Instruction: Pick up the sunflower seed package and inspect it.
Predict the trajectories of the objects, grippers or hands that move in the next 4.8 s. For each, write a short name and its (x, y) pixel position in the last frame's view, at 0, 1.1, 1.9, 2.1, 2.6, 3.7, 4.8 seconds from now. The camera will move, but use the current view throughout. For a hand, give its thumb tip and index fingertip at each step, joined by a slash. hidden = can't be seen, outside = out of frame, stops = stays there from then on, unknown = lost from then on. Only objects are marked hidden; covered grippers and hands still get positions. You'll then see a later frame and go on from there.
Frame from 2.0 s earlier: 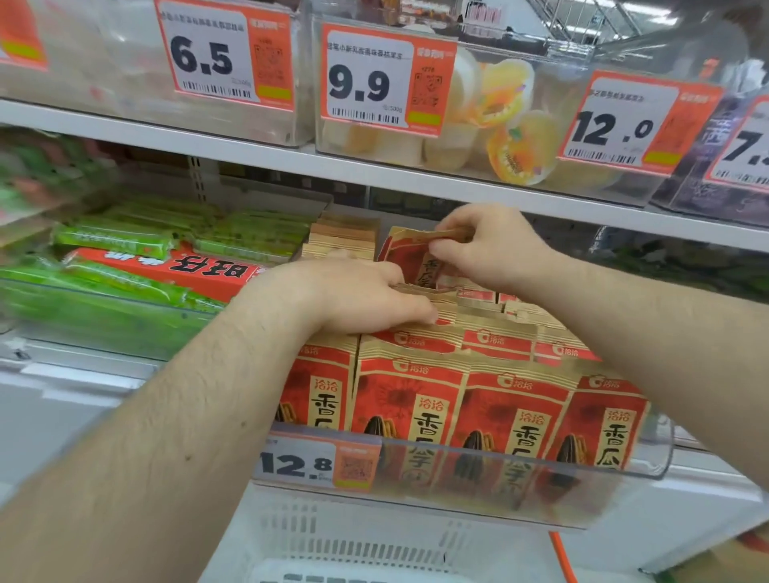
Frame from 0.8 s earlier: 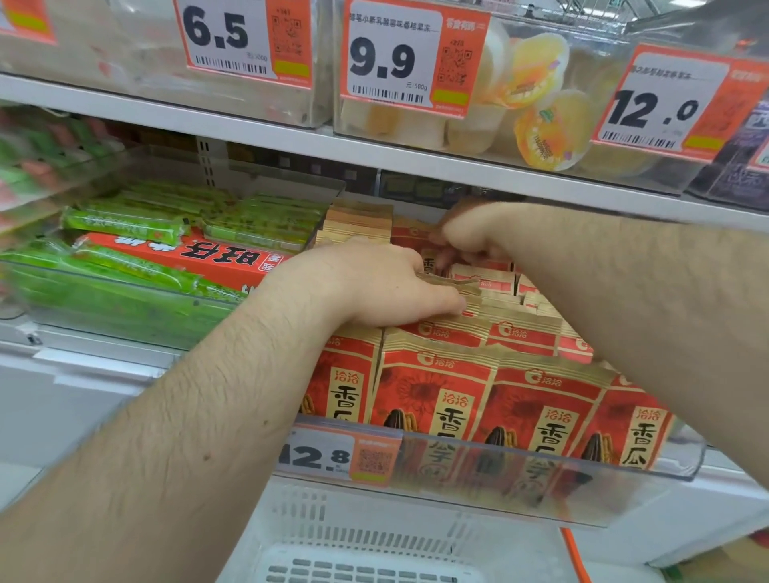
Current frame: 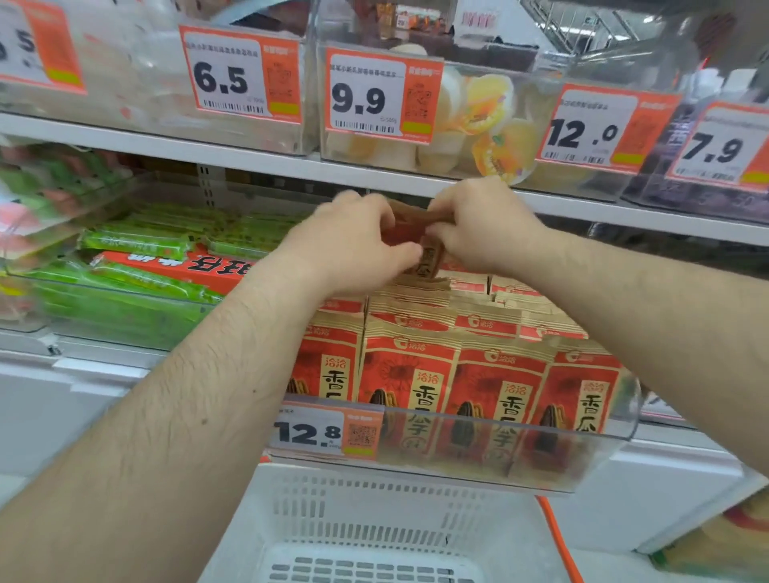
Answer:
red and tan sunflower seed packet: (416, 243) (425, 494) (394, 532) (390, 536) (385, 529) (392, 533) outside
left hand: (426, 241)/(398, 224) (406, 406)/(408, 406) (366, 445)/(372, 449) (364, 443)/(368, 444) (357, 434)/(358, 428) (437, 477)/(359, 487) (417, 517)/(406, 487)
right hand: (429, 225)/(427, 234) (446, 383)/(438, 396) (417, 476)/(414, 517) (419, 500)/(404, 515) (424, 547)/(400, 536) outside/(389, 525) (419, 518)/(440, 558)

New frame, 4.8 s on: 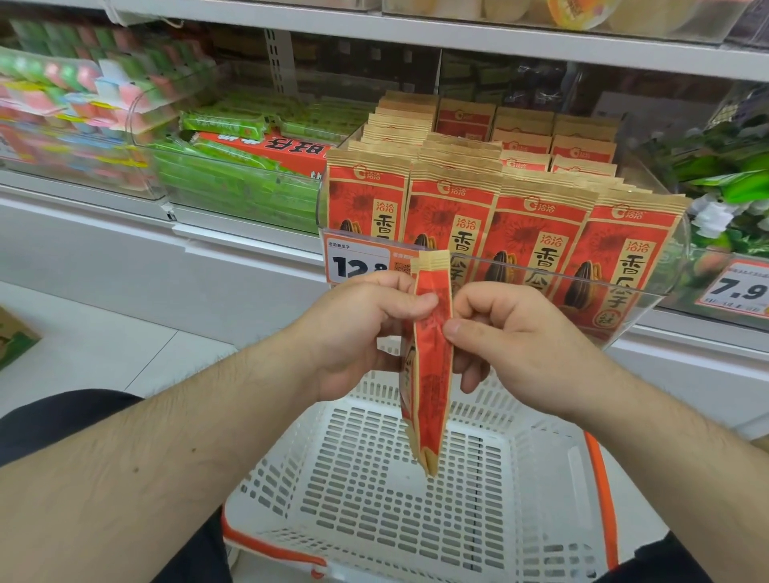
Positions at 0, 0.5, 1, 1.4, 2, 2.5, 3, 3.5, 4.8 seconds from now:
red and tan sunflower seed packet: (429, 361) (424, 350) (427, 342) (419, 340) (437, 313) (440, 328) (433, 319) (423, 310) (425, 360)
left hand: (438, 306)/(435, 299) (430, 295)/(433, 290) (428, 292)/(423, 291) (421, 284)/(435, 277) (419, 266)/(410, 276) (415, 276)/(407, 290) (398, 266)/(397, 279) (386, 258)/(393, 271) (445, 330)/(421, 307)
right hand: (443, 322)/(456, 345) (428, 367)/(439, 331) (435, 390)/(405, 280) (411, 396)/(419, 281) (410, 352)/(445, 282) (488, 262)/(470, 297) (456, 303)/(442, 341) (449, 357)/(422, 327) (445, 306)/(446, 360)

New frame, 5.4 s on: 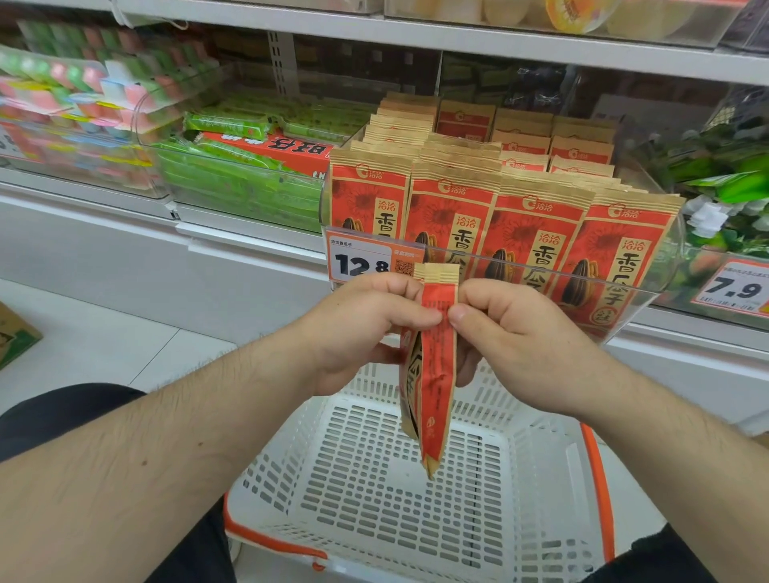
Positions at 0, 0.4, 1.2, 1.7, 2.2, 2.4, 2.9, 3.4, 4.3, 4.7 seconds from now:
red and tan sunflower seed packet: (433, 364) (429, 349) (427, 334) (430, 350) (437, 321) (440, 323) (455, 338) (432, 295) (371, 288) (379, 304)
left hand: (440, 317)/(435, 314) (429, 304)/(438, 296) (418, 288)/(430, 275) (458, 336)/(402, 308) (445, 367)/(414, 337) (443, 371)/(423, 343) (448, 384)/(431, 358) (416, 279)/(417, 249) (347, 272)/(410, 257) (347, 281)/(427, 268)
right hand: (447, 308)/(442, 339) (435, 344)/(429, 327) (444, 398)/(400, 294) (428, 394)/(393, 319) (443, 323)/(445, 347) (438, 309)/(438, 347) (454, 283)/(443, 359) (453, 364)/(451, 306) (451, 370)/(421, 293) (428, 351)/(434, 259)

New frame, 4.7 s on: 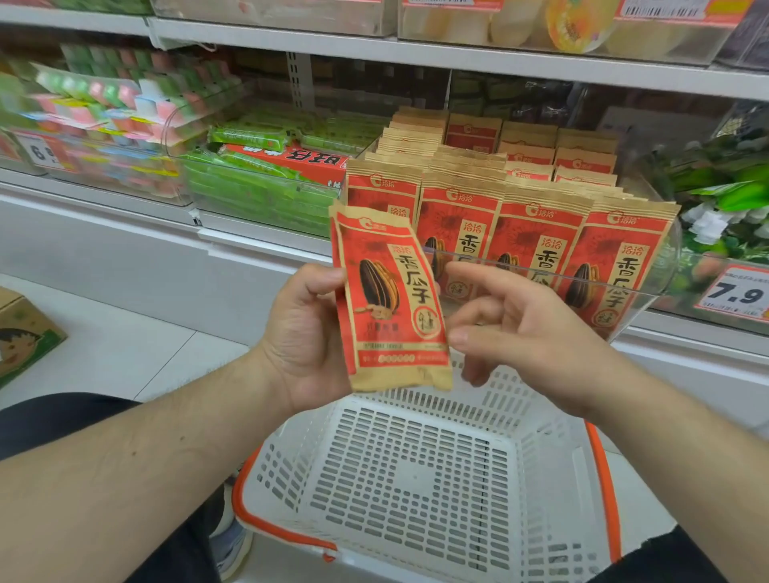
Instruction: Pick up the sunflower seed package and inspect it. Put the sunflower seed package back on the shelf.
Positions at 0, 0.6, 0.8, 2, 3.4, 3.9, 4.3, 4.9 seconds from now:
red and tan sunflower seed packet: (390, 301) (493, 227) (524, 159) (475, 168) hidden hidden hidden hidden
red and tan sunflower seed packet: hidden hidden hidden hidden (446, 130) (437, 319) (431, 340) (424, 331)
left hand: (362, 278)/(435, 269) (446, 248)/(429, 222) (474, 144)/(451, 129) (484, 190)/(466, 165) (420, 70)/(381, 94) (418, 243)/(433, 244) (417, 266)/(425, 270) (402, 262)/(409, 261)
right hand: (435, 344)/(441, 261) (510, 233)/(506, 229) (561, 157)/(546, 153) (492, 146)/(495, 156) (481, 18)/(492, 6) (456, 240)/(459, 242) (458, 267)/(451, 306) (441, 309)/(442, 340)

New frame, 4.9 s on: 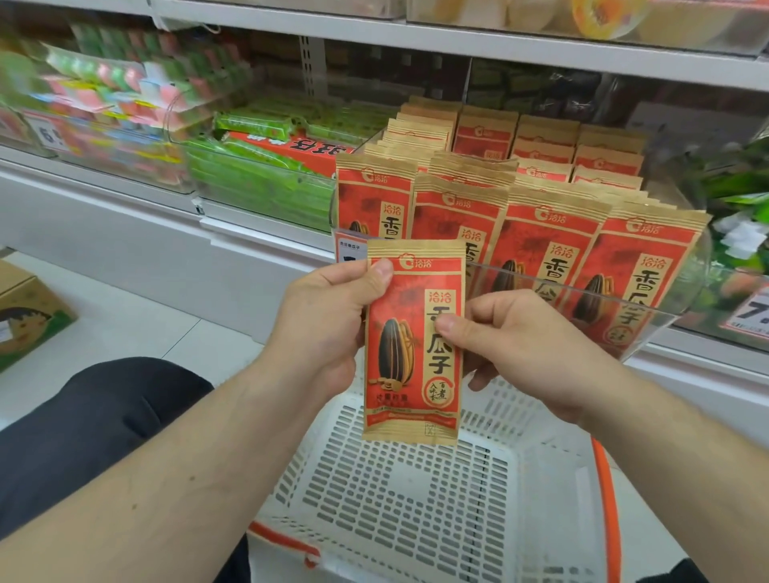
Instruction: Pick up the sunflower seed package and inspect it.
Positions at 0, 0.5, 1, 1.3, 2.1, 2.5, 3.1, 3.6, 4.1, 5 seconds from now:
red and tan sunflower seed packet: (415, 341) (406, 325) (396, 317) (393, 314) (414, 363) (419, 371) (420, 370) (414, 352) (406, 333) (432, 336)
left hand: (394, 266)/(402, 265) (379, 252)/(381, 250) (366, 248)/(373, 246) (361, 245)/(374, 244) (449, 317)/(412, 312) (467, 345)/(431, 337) (446, 325)/(440, 320) (422, 298)/(424, 305) (398, 273)/(405, 278) (401, 282)/(403, 292)
right hand: (435, 319)/(435, 352) (431, 338)/(426, 358) (425, 368)/(409, 351) (423, 397)/(402, 355) (446, 310)/(419, 320) (450, 304)/(452, 344) (432, 334)/(433, 352) (420, 368)/(418, 334) (432, 402)/(391, 305) (416, 339)/(437, 286)

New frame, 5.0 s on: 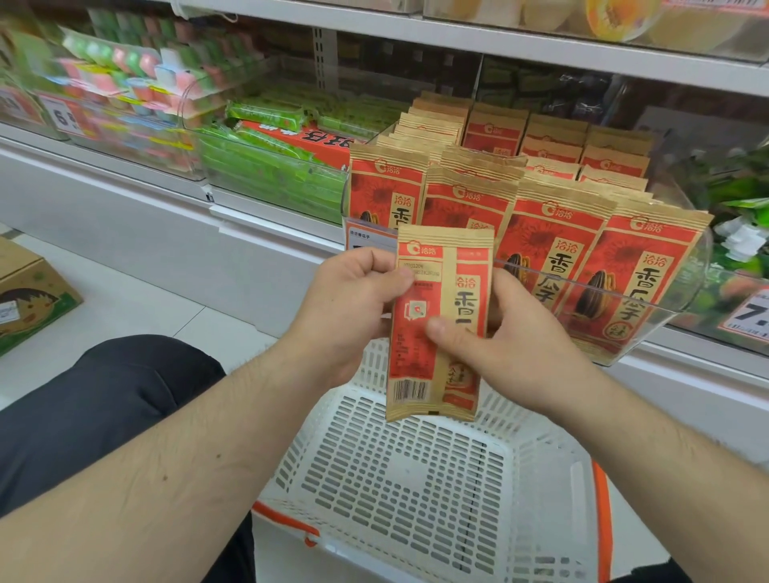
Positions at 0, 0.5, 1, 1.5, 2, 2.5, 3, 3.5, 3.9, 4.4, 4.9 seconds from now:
red and tan sunflower seed packet: (439, 323) (443, 327) (429, 312) (420, 313) (415, 306) (414, 326) (436, 361) (434, 353) (425, 335) (421, 325) (435, 326)
left hand: (410, 271)/(412, 279) (415, 278)/(417, 287) (394, 265)/(403, 269) (386, 261)/(397, 265) (381, 255)/(389, 253) (434, 277)/(398, 285) (453, 318)/(440, 314) (443, 306)/(434, 305) (425, 287)/(423, 287) (413, 269)/(418, 265) (425, 268)/(442, 267)
right hand: (423, 325)/(444, 276) (482, 261)/(450, 309) (450, 309)/(446, 342) (440, 333)/(436, 342) (439, 389)/(425, 331) (419, 386)/(416, 343) (460, 298)/(468, 332) (446, 330)/(445, 329) (437, 362)/(423, 315) (448, 408)/(408, 288) (405, 401)/(431, 267)

